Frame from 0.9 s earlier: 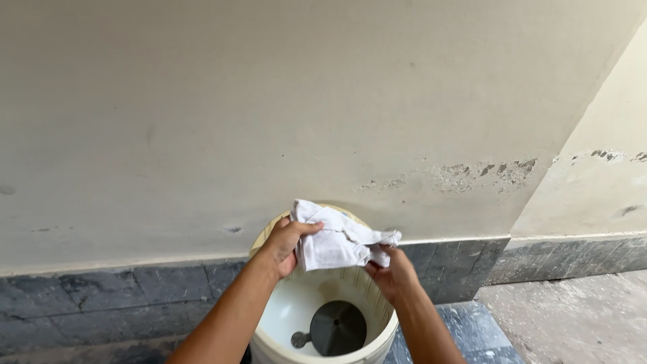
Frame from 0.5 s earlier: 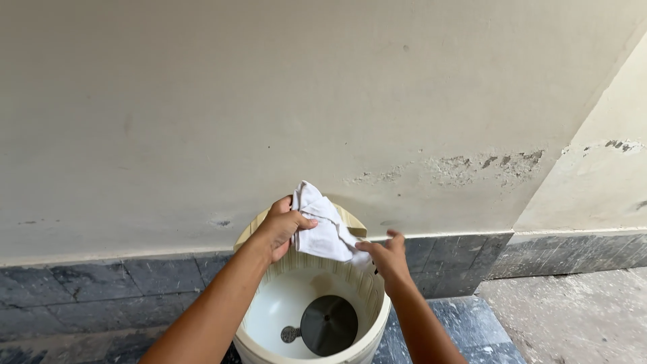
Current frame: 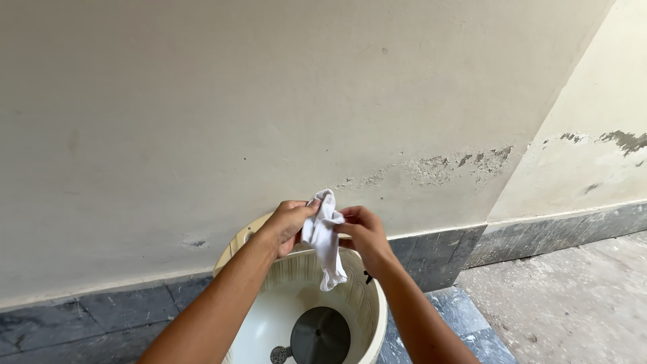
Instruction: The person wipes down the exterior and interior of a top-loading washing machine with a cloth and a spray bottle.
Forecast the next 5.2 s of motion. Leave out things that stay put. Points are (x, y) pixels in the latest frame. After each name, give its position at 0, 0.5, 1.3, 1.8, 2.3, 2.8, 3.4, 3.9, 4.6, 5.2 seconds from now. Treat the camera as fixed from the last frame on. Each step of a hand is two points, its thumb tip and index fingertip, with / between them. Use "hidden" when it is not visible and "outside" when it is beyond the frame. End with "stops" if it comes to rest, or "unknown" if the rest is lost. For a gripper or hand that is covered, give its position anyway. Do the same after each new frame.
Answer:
white cloth: (325, 235) (334, 223) (272, 228) (284, 233) (301, 231) (311, 250) (307, 246) (307, 230) (315, 240) (313, 241)
left hand: (319, 200)/(326, 213) (298, 204)/(298, 176) (303, 177)/(301, 180) (262, 195)/(258, 186) (272, 176)/(258, 179) (320, 199)/(312, 203) (323, 207)/(327, 198) (310, 156)/(313, 148) (302, 222)/(295, 187) (309, 232)/(316, 216)
right hand: (338, 223)/(338, 214) (382, 193)/(372, 187) (354, 216)/(363, 206) (339, 197)/(341, 197) (353, 193)/(366, 203) (332, 199)/(347, 197) (342, 180)/(345, 188) (318, 222)/(328, 207) (334, 217)/(349, 220) (334, 241)/(337, 212)

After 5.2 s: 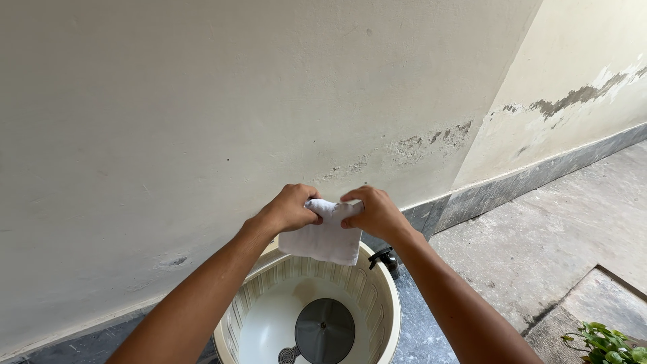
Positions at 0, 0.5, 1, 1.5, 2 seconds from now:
white cloth: (323, 233) (332, 220) (337, 222) (345, 243) (371, 346)
left hand: (319, 224)/(320, 208) (313, 183)/(307, 187) (327, 211)/(327, 215) (340, 242)/(341, 226) (320, 321)/(315, 315)
right hand: (345, 229)/(342, 201) (361, 190)/(358, 196) (347, 204)/(353, 197) (352, 246)/(348, 237) (393, 352)/(373, 334)

